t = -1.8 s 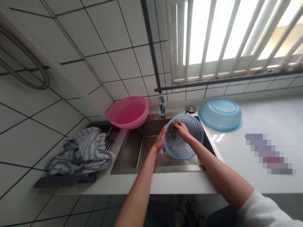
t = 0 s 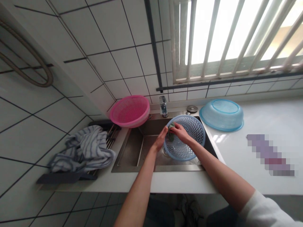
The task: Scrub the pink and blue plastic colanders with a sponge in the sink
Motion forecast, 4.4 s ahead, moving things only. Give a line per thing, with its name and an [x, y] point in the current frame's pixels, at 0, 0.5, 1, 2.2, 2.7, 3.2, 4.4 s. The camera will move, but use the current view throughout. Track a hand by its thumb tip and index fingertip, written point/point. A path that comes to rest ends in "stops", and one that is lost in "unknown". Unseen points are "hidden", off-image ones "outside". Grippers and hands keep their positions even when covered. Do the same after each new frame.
right hand: [169, 130]/[168, 130] [167, 133]/[167, 133] [165, 135]/[165, 135] [169, 130]/[169, 130] [166, 133]/[166, 132] stops

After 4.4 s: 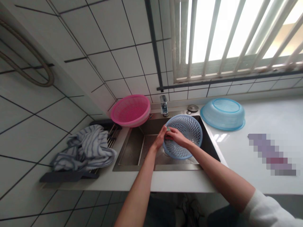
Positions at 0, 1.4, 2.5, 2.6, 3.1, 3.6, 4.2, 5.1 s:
right hand: [167, 131]/[167, 131] [165, 134]/[165, 134] [172, 126]/[171, 127] [168, 131]/[167, 131] [167, 133]/[166, 133] [167, 131]/[167, 132] [170, 128]/[169, 128] [170, 128]/[169, 129]

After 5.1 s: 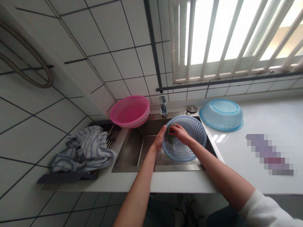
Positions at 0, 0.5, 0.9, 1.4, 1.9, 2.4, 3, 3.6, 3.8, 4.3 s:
green sponge: [170, 134] [170, 133] [172, 130] [169, 132] [166, 135] [164, 137] [170, 135] [170, 134] [168, 135] [170, 133]
right hand: [169, 129]/[168, 130] [169, 129]/[169, 131] [170, 128]/[170, 130] [168, 131]/[168, 133] [165, 134]/[167, 136] [165, 138]/[166, 139] [168, 129]/[168, 130] [168, 129]/[168, 130] [167, 132]/[166, 132] [168, 130]/[169, 132]

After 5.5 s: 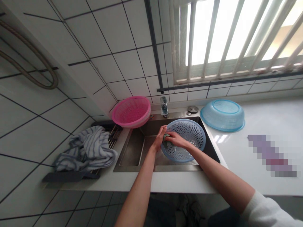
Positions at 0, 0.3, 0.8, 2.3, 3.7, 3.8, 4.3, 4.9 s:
green sponge: [166, 139] [170, 134] [166, 137] [172, 132] [169, 134] [166, 137] [168, 135] [172, 131]
right hand: [166, 137]/[164, 138] [168, 133]/[169, 134] [166, 136]/[166, 138] [170, 128]/[171, 130] [168, 132]/[169, 133] [166, 136]/[167, 136] [168, 132]/[168, 132] [173, 125]/[173, 126]

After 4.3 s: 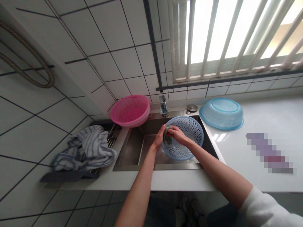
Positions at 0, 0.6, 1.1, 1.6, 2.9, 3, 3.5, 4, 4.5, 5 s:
green sponge: [167, 134] [171, 130] [168, 131] [169, 130] [169, 130] [174, 125] [171, 129] [170, 131] [166, 134] [165, 135]
right hand: [167, 131]/[168, 131] [172, 124]/[172, 125] [168, 129]/[168, 126] [170, 126]/[171, 127] [170, 128]/[169, 129] [173, 124]/[171, 124] [170, 127]/[170, 129] [168, 129]/[167, 131] [165, 135]/[164, 136] [165, 137]/[164, 138]

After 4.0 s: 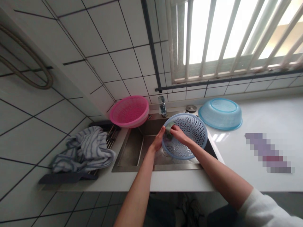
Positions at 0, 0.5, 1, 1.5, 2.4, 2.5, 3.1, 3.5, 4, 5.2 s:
green sponge: [169, 131] [165, 135] [164, 136] [166, 133] [168, 130] [175, 124] [169, 129] [170, 127] [168, 129] [171, 127]
right hand: [167, 130]/[166, 132] [164, 136]/[163, 136] [164, 138]/[163, 139] [165, 135]/[164, 135] [167, 130]/[166, 132] [170, 125]/[169, 128] [167, 131]/[166, 132] [167, 130]/[166, 131] [165, 132]/[165, 134] [168, 128]/[166, 130]

